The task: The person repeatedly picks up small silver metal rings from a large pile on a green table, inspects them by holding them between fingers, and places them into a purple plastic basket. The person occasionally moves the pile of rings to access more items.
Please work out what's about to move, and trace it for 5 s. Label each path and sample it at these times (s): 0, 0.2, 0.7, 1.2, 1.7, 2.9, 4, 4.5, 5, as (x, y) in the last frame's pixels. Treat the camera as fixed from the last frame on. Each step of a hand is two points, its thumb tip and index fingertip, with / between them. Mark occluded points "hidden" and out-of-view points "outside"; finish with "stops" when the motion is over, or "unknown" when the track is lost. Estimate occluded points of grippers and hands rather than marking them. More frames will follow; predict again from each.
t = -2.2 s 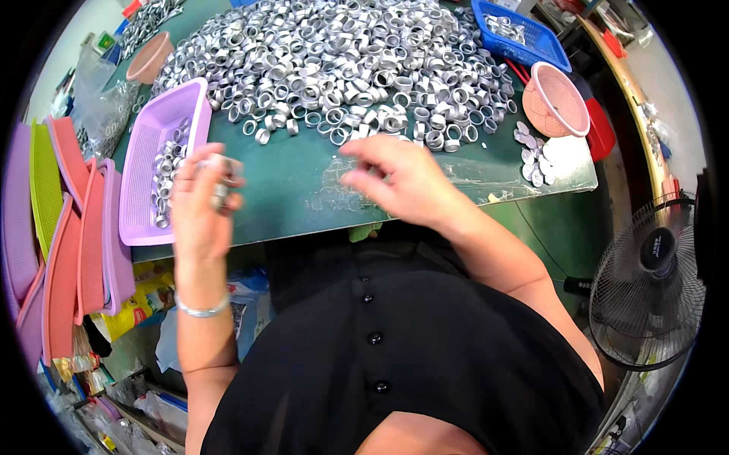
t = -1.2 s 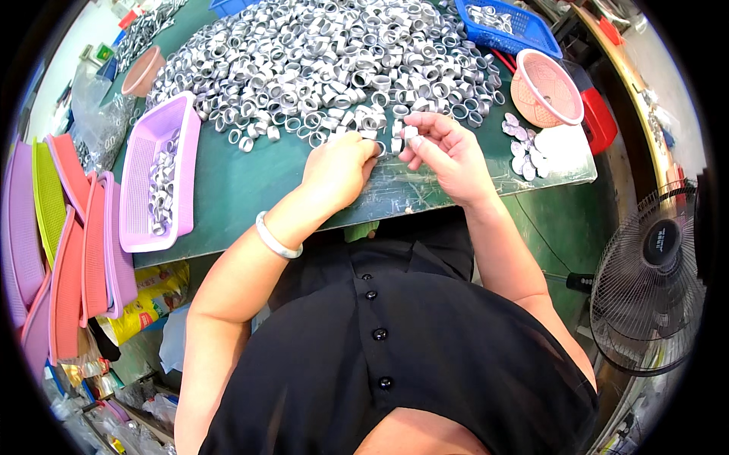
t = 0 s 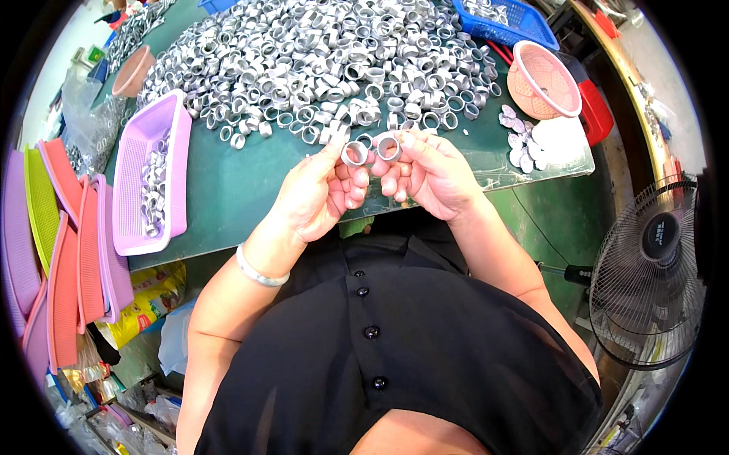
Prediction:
silver metal ring: (355, 152) (348, 171) (343, 171) (338, 172) (333, 172) hidden hidden hidden hidden
silver metal ring: (388, 148) (370, 167) hidden hidden hidden hidden hidden hidden hidden
silver metal ring: hidden hidden hidden (392, 130) (383, 152) hidden hidden hidden hidden
silver metal ring: hidden hidden hidden hidden hidden hidden (355, 133) (352, 152) (343, 153)
silver metal ring: hidden hidden hidden hidden hidden (393, 139) (383, 140) (369, 152) (369, 150)
left hand: (332, 137)/(361, 161) (338, 139)/(366, 155) (371, 153)/(363, 143) (363, 152)/(363, 148) (362, 172)/(351, 130) (196, 149)/(198, 140) (350, 147)/(348, 138) (349, 167)/(336, 125) (325, 142)/(349, 141)
right hand: (406, 135)/(384, 148) (377, 166)/(366, 156) (408, 132)/(398, 122) (402, 147)/(399, 112) (391, 174)/(385, 134) (405, 144)/(398, 126) (388, 152)/(392, 137) (372, 169)/(373, 132) (387, 137)/(367, 131)

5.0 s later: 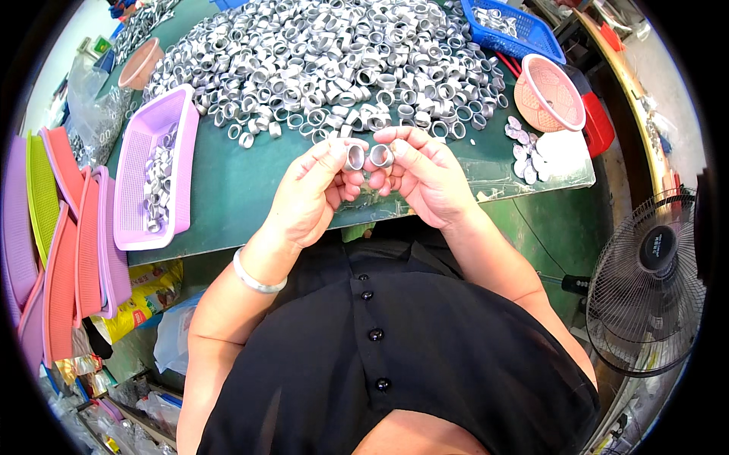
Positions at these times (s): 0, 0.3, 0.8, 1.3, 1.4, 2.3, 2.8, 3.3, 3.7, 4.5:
silver metal ring: (354, 157) (343, 171) hidden hidden hidden hidden hidden hidden hidden hidden
silver metal ring: hidden hidden hidden (337, 139) (338, 140) (343, 158) (333, 154) hidden hidden hidden
left hand: (337, 145)/(361, 146) (328, 152)/(355, 159) (334, 151)/(335, 139) (339, 150)/(337, 137) (341, 157)/(339, 146) (338, 153)/(343, 147) (310, 140)/(341, 145) (242, 155)/(248, 150) (196, 134)/(189, 118) (321, 146)/(326, 116)
right hand: (399, 143)/(379, 136) (385, 157)/(374, 146) (355, 147)/(350, 133) (370, 147)/(361, 137) (365, 148)/(359, 138) (367, 162)/(352, 141) (385, 148)/(359, 149) (358, 146)/(337, 132) (340, 148)/(334, 142) (355, 155)/(346, 126)

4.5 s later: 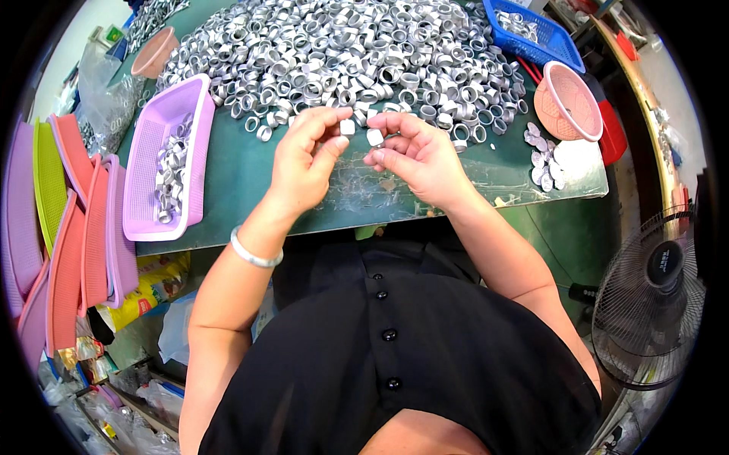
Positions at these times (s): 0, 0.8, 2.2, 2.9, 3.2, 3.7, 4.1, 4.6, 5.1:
silver metal ring: (347, 127) (349, 146) (304, 166) (313, 186) (330, 197) hidden hidden hidden hidden
silver metal ring: hidden hidden (341, 141) (349, 164) (351, 160) hidden hidden hidden hidden
silver metal ring: hidden hidden (363, 145) (366, 159) (375, 152) hidden hidden hidden hidden
silver metal ring: hidden hidden (326, 123) (326, 123) (326, 123) (326, 123) (330, 123) (349, 146) (351, 155)
left hand: (342, 143)/(348, 113) (328, 141)/(355, 132) (340, 160)/(334, 150) (341, 170)/(349, 151) (330, 147)/(356, 165) (339, 156)/(343, 158) (328, 135)/(328, 123) (349, 158)/(350, 145) (352, 160)/(356, 148)
right hand: (377, 154)/(369, 124) (399, 136)/(375, 150) (370, 164)/(373, 156) (373, 174)/(375, 159) (391, 145)/(373, 142) (374, 144)/(367, 129) (379, 125)/(377, 120) (376, 169)/(377, 159) (376, 173)/(381, 154)

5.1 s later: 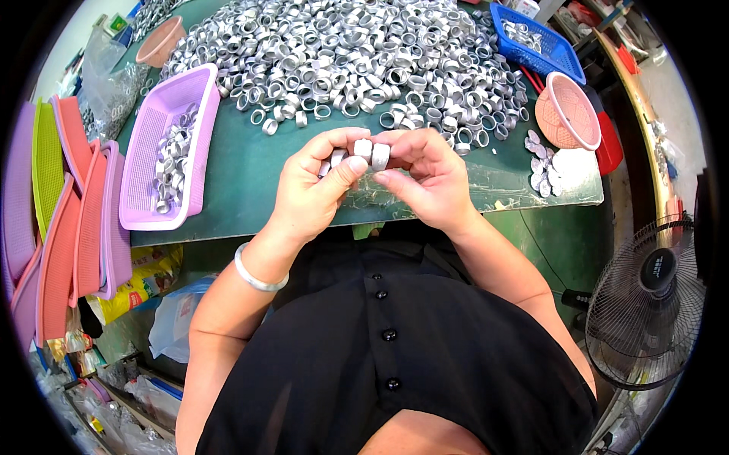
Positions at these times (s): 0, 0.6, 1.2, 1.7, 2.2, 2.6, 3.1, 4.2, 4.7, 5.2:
silver metal ring: (362, 150) (359, 167) hidden hidden hidden hidden hidden hidden hidden hidden
silver metal ring: hidden hidden hidden hidden (370, 120) (390, 148) (368, 142) (368, 164) (374, 164) (393, 168)
silver metal ring: hidden hidden hidden (442, 140) (444, 137) (409, 152) (433, 157) (433, 167) (410, 165) (409, 168)
left hand: (360, 156)/(364, 145) (337, 141)/(367, 157) (166, 131)/(158, 121) (389, 137)/(383, 114) (362, 120)/(374, 102) (386, 149)/(394, 129) (375, 144)/(387, 135) (361, 178)/(370, 149) (376, 166)/(361, 152) (384, 182)/(383, 139)
right hand: (384, 171)/(390, 151) (390, 154)/(382, 150) (447, 142)/(444, 127) (453, 147)/(449, 139) (444, 149)/(443, 127) (416, 167)/(414, 137) (434, 173)/(436, 148) (434, 180)/(433, 156) (412, 179)/(409, 156) (413, 183)/(419, 143)

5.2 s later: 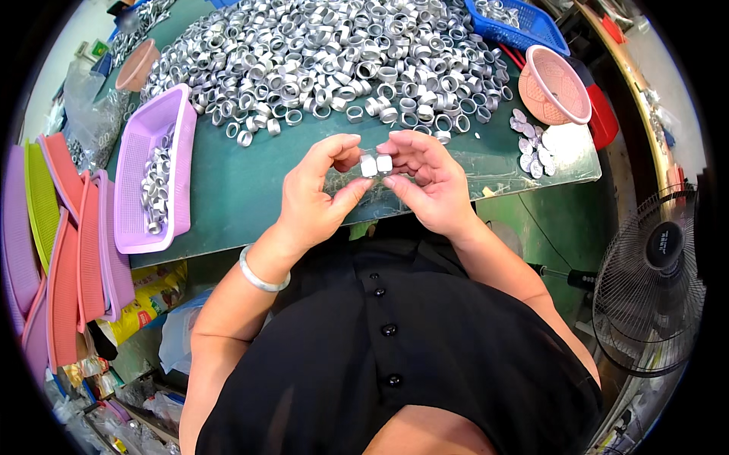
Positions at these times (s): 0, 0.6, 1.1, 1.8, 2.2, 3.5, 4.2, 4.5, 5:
silver metal ring: (368, 166) (363, 157) (347, 182) hidden hidden hidden hidden hidden hidden
silver metal ring: (384, 164) (390, 158) (358, 184) hidden hidden hidden hidden hidden hidden
silver metal ring: hidden hidden hidden (364, 128) (365, 151) hidden hidden hidden hidden
silver metal ring: hidden hidden hidden (384, 130) (381, 154) (354, 181) hidden hidden hidden
left hand: (361, 181)/(354, 138) (343, 151)/(369, 159) (343, 145)/(365, 154) (363, 132)/(362, 129) (367, 155)/(369, 137) (344, 149)/(361, 159) (250, 132)/(243, 118) (380, 109)/(373, 117) (368, 147)/(367, 141)
right hand: (390, 179)/(391, 137) (408, 153)/(388, 144) (389, 155)/(384, 131) (395, 150)/(401, 139) (383, 172)/(385, 160) (374, 178)/(366, 166) (384, 110)/(391, 107) (392, 117)/(397, 113) (400, 154)/(404, 142)

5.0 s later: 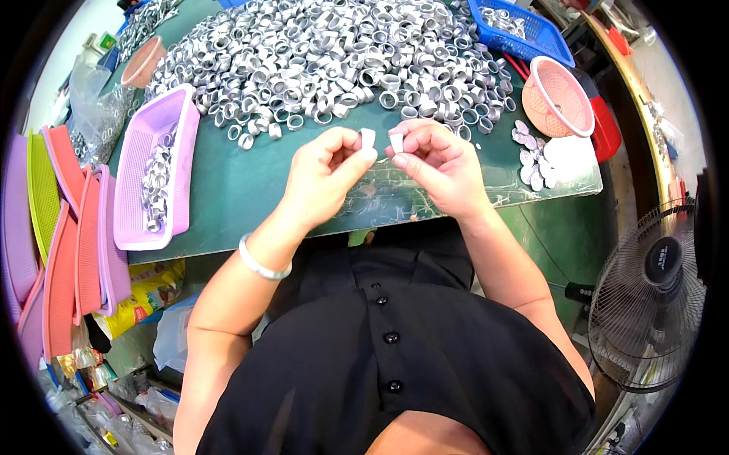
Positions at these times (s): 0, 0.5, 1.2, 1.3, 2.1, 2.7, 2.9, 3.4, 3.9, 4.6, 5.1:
silver metal ring: (367, 139) (352, 168) (349, 167) (354, 168) hidden hidden hidden hidden hidden hidden hidden
silver metal ring: (396, 142) (377, 169) (381, 165) (382, 162) hidden hidden hidden hidden hidden hidden hidden
silver metal ring: hidden hidden hidden hidden (411, 131) (408, 148) (399, 157) (389, 155) hidden hidden hidden
silver metal ring: hidden hidden hidden hidden (440, 145) (423, 155) (414, 159) (414, 160) (382, 176) hidden hidden
silver metal ring: hidden hidden hidden hidden hidden hidden hidden hidden hidden (401, 139) (394, 157)
silver metal ring: hidden hidden hidden hidden hidden hidden hidden hidden hidden (434, 145) (410, 158)
left hand: (368, 155)/(368, 148) (358, 191)/(352, 152) (349, 177)/(354, 165) (336, 161)/(356, 174) (416, 143)/(413, 129) (406, 165)/(404, 156) (400, 173)/(398, 160) (371, 135)/(394, 162) (377, 140)/(386, 159) (409, 152)/(392, 146) (392, 174)/(388, 127)
right hand: (400, 163)/(405, 151) (382, 186)/(384, 149) (392, 172)/(388, 144) (398, 160)/(386, 145) (448, 156)/(447, 143) (434, 172)/(434, 163) (424, 175)/(424, 159) (434, 155)/(411, 156) (421, 165)/(418, 146) (435, 158)/(436, 150) (412, 175)/(404, 159)

